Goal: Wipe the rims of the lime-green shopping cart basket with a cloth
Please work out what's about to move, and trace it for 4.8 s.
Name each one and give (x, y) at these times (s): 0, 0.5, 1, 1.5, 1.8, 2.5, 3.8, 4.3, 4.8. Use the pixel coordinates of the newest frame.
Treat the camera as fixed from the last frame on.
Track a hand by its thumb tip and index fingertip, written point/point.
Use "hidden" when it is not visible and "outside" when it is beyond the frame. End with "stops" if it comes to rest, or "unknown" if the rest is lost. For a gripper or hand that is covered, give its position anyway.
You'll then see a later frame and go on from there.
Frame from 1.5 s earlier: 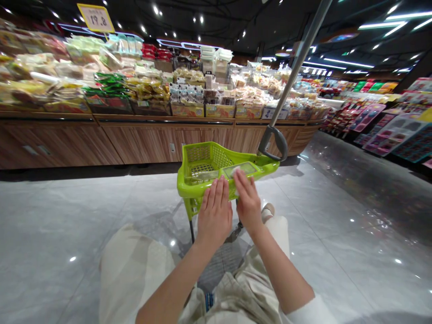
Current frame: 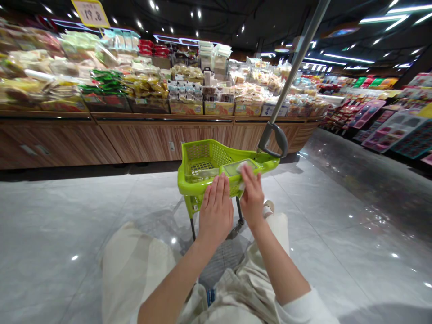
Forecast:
small white cloth: (242, 167) (237, 168) (261, 163) (234, 169) (253, 164) (256, 163) (237, 169) (262, 162) (243, 166)
right hand: (251, 185)/(247, 166) (250, 186)/(241, 168) (259, 183)/(255, 163) (250, 187)/(241, 168) (255, 184)/(251, 165) (255, 183)/(251, 163) (249, 186)/(241, 169) (259, 183)/(257, 162) (251, 186)/(245, 166)

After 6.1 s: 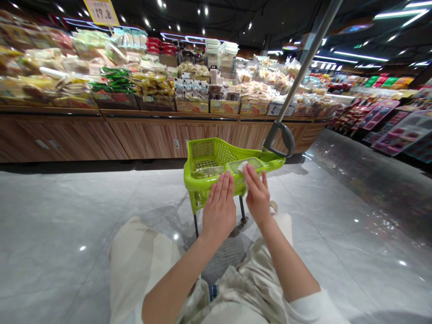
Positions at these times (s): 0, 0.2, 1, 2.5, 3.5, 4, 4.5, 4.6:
small white cloth: (243, 167) (265, 164) (245, 166) (248, 166) (239, 166) (239, 168) (241, 169) (241, 170)
right hand: (253, 186)/(246, 168) (263, 183)/(262, 163) (254, 185)/(248, 167) (255, 186)/(250, 168) (247, 187)/(240, 167) (243, 189)/(238, 170) (249, 188)/(245, 170) (250, 188)/(244, 171)

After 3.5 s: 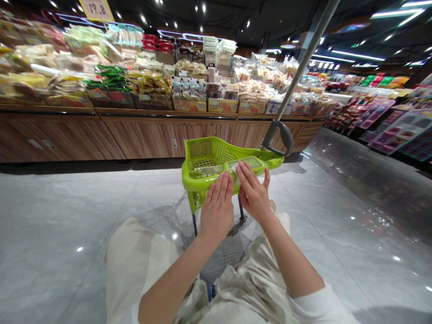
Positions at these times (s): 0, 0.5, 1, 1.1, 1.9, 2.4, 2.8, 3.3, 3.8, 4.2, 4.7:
small white cloth: (236, 166) (236, 167) (239, 168) (239, 169) (254, 163) (253, 163) (269, 160) (264, 160) (257, 162) (259, 162) (262, 162)
left hand: (229, 199)/(232, 175) (230, 199)/(232, 176) (232, 198)/(233, 175) (231, 198)/(233, 175) (233, 198)/(235, 175) (233, 198)/(235, 175) (233, 198)/(235, 175) (233, 197)/(234, 174) (232, 197)/(234, 174) (232, 197)/(234, 175) (218, 197)/(221, 175)
right hand: (244, 186)/(238, 166) (241, 188)/(235, 169) (247, 187)/(242, 170) (248, 187)/(242, 170) (256, 183)/(254, 164) (256, 182)/(253, 163) (265, 179)/(265, 160) (262, 180)/(260, 160) (258, 184)/(253, 163) (259, 184)/(256, 163) (268, 181)/(262, 162)

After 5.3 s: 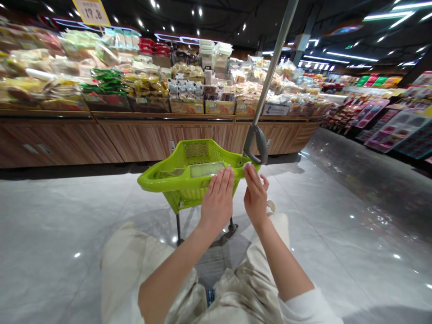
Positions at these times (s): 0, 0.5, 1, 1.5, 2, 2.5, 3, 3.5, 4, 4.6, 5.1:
small white cloth: (246, 166) (239, 167) (253, 165) (246, 168) (241, 168) (255, 166) (237, 168) (255, 165) (245, 168) (256, 166) (239, 168)

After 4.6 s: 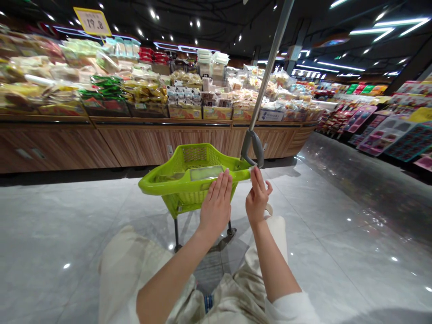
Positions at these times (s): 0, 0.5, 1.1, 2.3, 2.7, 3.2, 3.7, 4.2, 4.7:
small white cloth: (252, 169) (236, 171) (253, 169) (240, 173) (235, 173) (251, 171) (241, 172) (248, 170) (236, 174)
right hand: (250, 192)/(246, 170) (244, 192)/(239, 173) (250, 192)/(247, 171) (246, 194)/(242, 175) (244, 194)/(239, 175) (248, 193)/(246, 174) (245, 192)/(243, 175) (248, 191)/(245, 174) (245, 194)/(240, 178)

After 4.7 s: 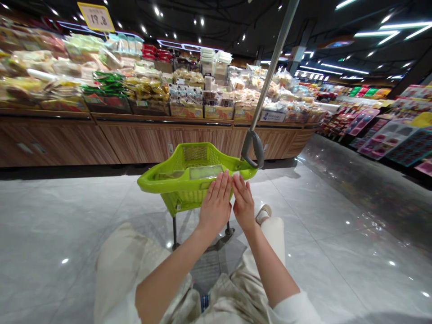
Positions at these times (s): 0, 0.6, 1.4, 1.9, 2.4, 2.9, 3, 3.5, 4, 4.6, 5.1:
lime-green shopping cart: (200, 177) (198, 176) (198, 174) (202, 182) (203, 187) (207, 188) (207, 189) (203, 188) (200, 189) stops
small white cloth: (236, 174) (256, 167) (190, 175) (196, 181) (208, 185) (194, 185) (198, 189) (190, 184) (204, 187) (206, 191) (221, 192)
left hand: (227, 200)/(231, 175) (228, 189)/(230, 173) (144, 164)/(151, 159) (118, 167)/(107, 157) (192, 207)/(195, 184) (189, 208)/(192, 186) (189, 210)/(190, 187) (186, 210)/(189, 186) (183, 210)/(185, 187) (179, 213)/(180, 187) (180, 213)/(181, 188)
right hand: (244, 194)/(240, 178) (258, 167)/(249, 162) (199, 192)/(191, 175) (206, 194)/(196, 181) (218, 201)/(209, 185) (197, 210)/(188, 187) (207, 213)/(196, 189) (194, 210)/(185, 185) (211, 208)/(204, 186) (212, 211)/(205, 189) (229, 207)/(220, 189)

